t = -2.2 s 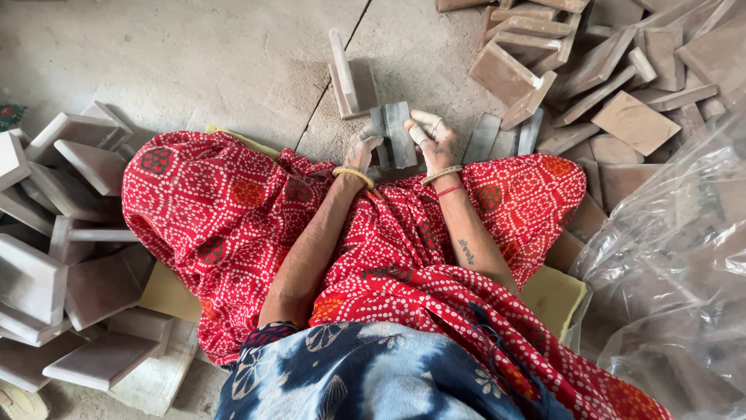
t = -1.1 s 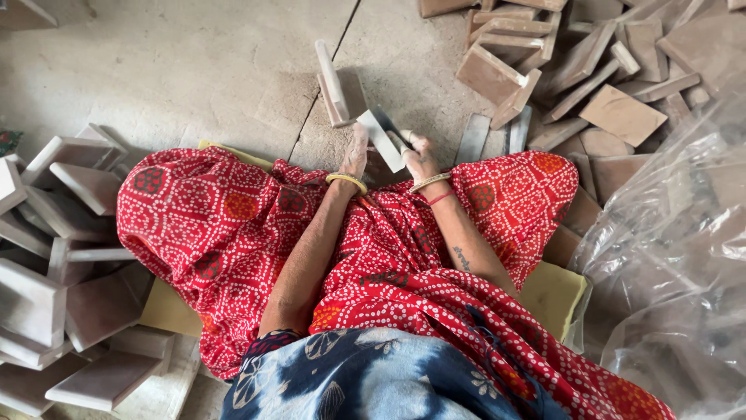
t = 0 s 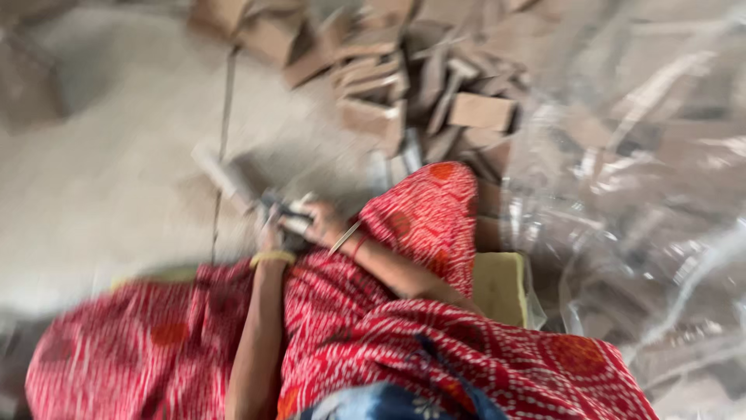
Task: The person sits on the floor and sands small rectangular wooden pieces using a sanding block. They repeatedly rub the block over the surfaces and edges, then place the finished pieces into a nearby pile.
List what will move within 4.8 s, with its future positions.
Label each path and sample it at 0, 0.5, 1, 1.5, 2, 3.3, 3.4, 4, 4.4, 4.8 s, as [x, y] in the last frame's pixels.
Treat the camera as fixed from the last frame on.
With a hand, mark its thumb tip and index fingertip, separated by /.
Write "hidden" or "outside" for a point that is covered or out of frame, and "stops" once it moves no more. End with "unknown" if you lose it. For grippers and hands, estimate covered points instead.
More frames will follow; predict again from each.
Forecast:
dark grey sandpaper: [286, 210] [279, 202] [284, 201] [287, 203] [285, 198] [283, 203] [285, 204] [289, 204] [292, 199] [288, 193]
pale grey sanding block: [283, 233] [278, 229] [273, 224] [278, 224] [279, 226] [272, 199] [276, 202] [287, 218] [295, 219] [289, 212]
left hand: [276, 200]/[273, 193] [261, 199]/[279, 197] [266, 205]/[269, 198] [271, 206]/[274, 197] [268, 198]/[272, 193] [265, 193]/[260, 186] [272, 191]/[259, 186] [285, 202]/[264, 193] [288, 201]/[271, 197] [298, 203]/[269, 190]
right hand: [278, 220]/[282, 205] [283, 225]/[278, 205] [278, 212]/[281, 191] [279, 214]/[283, 187] [281, 212]/[290, 185] [289, 221]/[282, 191] [290, 221]/[284, 192] [296, 213]/[289, 198] [303, 206]/[294, 195] [300, 206]/[293, 189]

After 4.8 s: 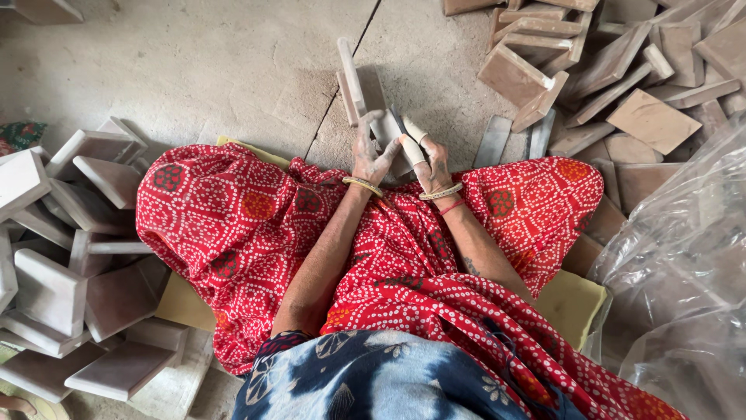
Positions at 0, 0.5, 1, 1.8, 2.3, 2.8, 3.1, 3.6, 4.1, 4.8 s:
dark grey sandpaper: [399, 124] [397, 128] [389, 128] [382, 131] [386, 131] [389, 130] [393, 130] [374, 134] [371, 136] [390, 149]
pale grey sanding block: [389, 142] [393, 151] [385, 146] [372, 136] [372, 139] [372, 143] [382, 156] hidden hidden hidden
left hand: [402, 138]/[380, 113] [379, 125]/[378, 120] [383, 135]/[371, 117] [377, 121]/[367, 104] [370, 119]/[368, 109] [379, 132]/[361, 119] [384, 139]/[375, 122] [356, 119]/[385, 116] [343, 117]/[381, 119] [385, 126]/[397, 134]
right hand: [406, 141]/[405, 121] [412, 140]/[407, 127] [410, 137]/[405, 120] [399, 143]/[394, 127] [404, 142]/[403, 128] [397, 143]/[403, 128] [406, 141]/[406, 129] [380, 160]/[384, 135] [378, 170]/[374, 151] [392, 158]/[392, 150]

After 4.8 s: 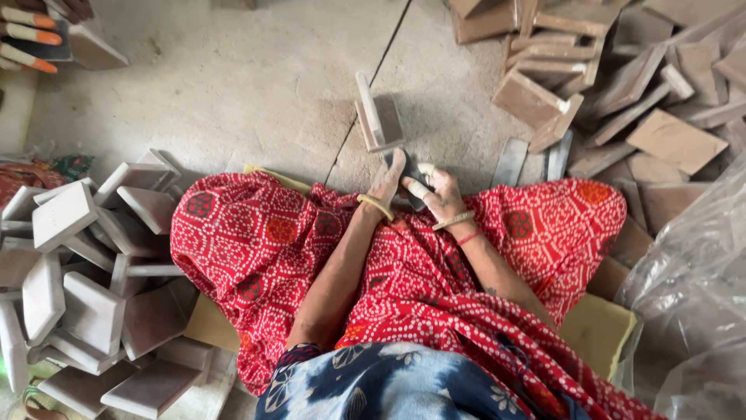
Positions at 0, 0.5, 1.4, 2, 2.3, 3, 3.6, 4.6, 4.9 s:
T-shaped wooden piece: [375, 117] [375, 117] [375, 117] [365, 114] [372, 134] [386, 137] [380, 135] [377, 132] [376, 152]
dark grey sandpaper: [407, 173] [410, 151] [407, 146] [411, 149] [416, 134] [416, 118] [403, 119] [397, 118] [363, 123]
left hand: [402, 151]/[414, 158] [405, 160]/[401, 148] [399, 148]/[398, 153] [365, 109]/[352, 104] [374, 139]/[350, 126] [403, 159]/[401, 137] [396, 157]/[393, 139] stops
right hand: [409, 181]/[408, 174] [417, 169]/[420, 161] [408, 164]/[414, 153] [413, 164]/[420, 145] [420, 155]/[421, 144] [422, 164]/[421, 132] [418, 153]/[411, 134] [410, 139]/[400, 127] [393, 146]/[378, 132]

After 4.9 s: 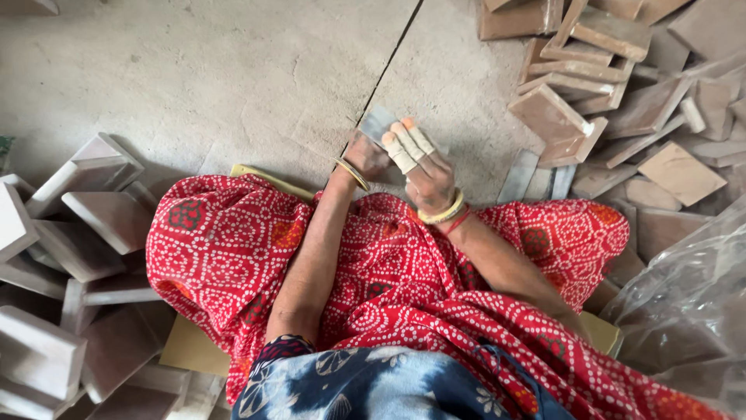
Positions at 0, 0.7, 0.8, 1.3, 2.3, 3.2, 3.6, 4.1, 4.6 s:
T-shaped wooden piece: [382, 154] [412, 156] [413, 154] [401, 144] [392, 143] [395, 126] [393, 132] [396, 138] [387, 133]
dark grey sandpaper: [378, 126] [416, 138] [415, 132] [406, 128] [415, 113] [418, 74] [405, 96] [378, 127] [382, 116]
left hand: [399, 151]/[401, 136] [422, 160]/[416, 114] [425, 167]/[409, 107] [412, 156]/[412, 106] [402, 149]/[396, 117] [402, 149]/[395, 113] [395, 147]/[393, 127] [386, 162]/[385, 146] [377, 162]/[377, 142]
right hand: [410, 155]/[395, 139] [445, 166]/[435, 142] [450, 166]/[441, 141] [442, 165]/[429, 142] [439, 136]/[421, 120] [424, 117]/[429, 96] [414, 135]/[413, 118] [408, 157]/[401, 133] [398, 162]/[389, 153]

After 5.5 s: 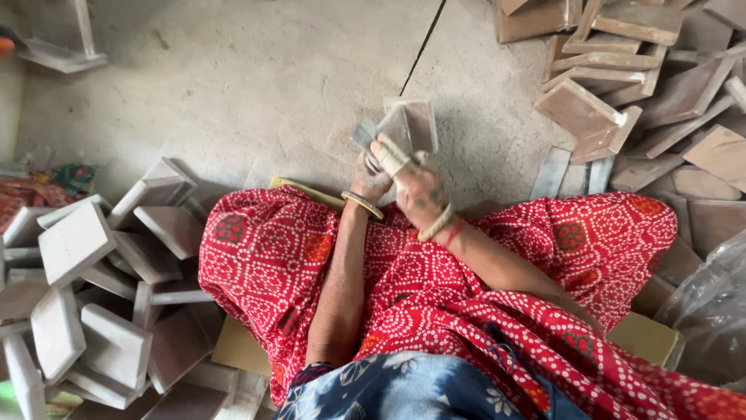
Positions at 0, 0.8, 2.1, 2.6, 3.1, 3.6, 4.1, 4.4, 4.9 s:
T-shaped wooden piece: [406, 126] [412, 122] [418, 118] [401, 124] [386, 122] [394, 121] stops
dark grey sandpaper: [366, 136] [362, 121] [372, 111] [363, 95] [398, 84] [389, 106] [385, 125] [395, 128] [375, 145]
left hand: [403, 165]/[398, 141] [403, 164]/[401, 144] [396, 153]/[398, 131] [385, 148]/[381, 120] [388, 147]/[382, 109] [378, 122]/[372, 105] [334, 116]/[371, 102] [345, 112]/[370, 105] [349, 116]/[362, 107]
right hand: [406, 159]/[396, 144] [405, 154]/[376, 134] [405, 143]/[380, 129] [406, 126]/[384, 102] [405, 128]/[401, 113] [403, 142]/[393, 120] [407, 182]/[397, 164] [409, 179]/[401, 169] [400, 174]/[394, 164]

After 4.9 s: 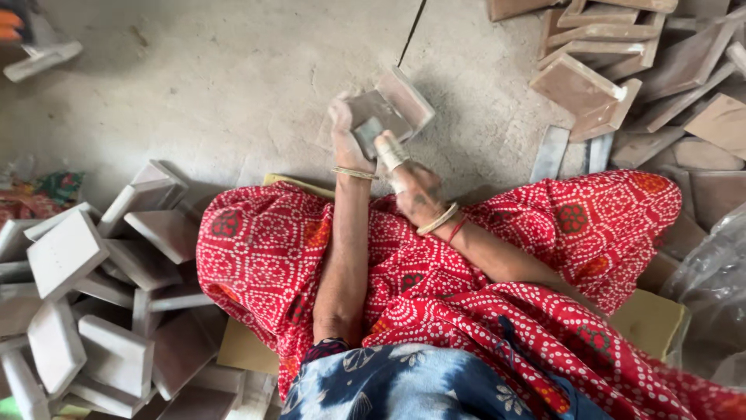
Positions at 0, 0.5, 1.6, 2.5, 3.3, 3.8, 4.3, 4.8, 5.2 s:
T-shaped wooden piece: [388, 110] [379, 106] [397, 116] [399, 114] [406, 112] [409, 110] [398, 119] stops
dark grey sandpaper: [369, 134] [380, 113] [400, 136] [364, 116] [394, 110] [386, 98] [403, 130] [408, 141] [394, 119]
left hand: [341, 106]/[354, 96] [324, 117]/[342, 111] [356, 103]/[362, 104] [342, 111]/[374, 93] [362, 102]/[366, 99] [370, 104]/[369, 98] [368, 103]/[364, 107] [371, 105]/[370, 105] [360, 107]/[364, 111]
right hand: [396, 163]/[390, 153] [403, 162]/[397, 142] [419, 165]/[413, 138] [391, 164]/[358, 152] [401, 149]/[405, 126] [392, 136]/[381, 124] [411, 160]/[411, 131] [418, 173]/[420, 147] [413, 154]/[406, 114]

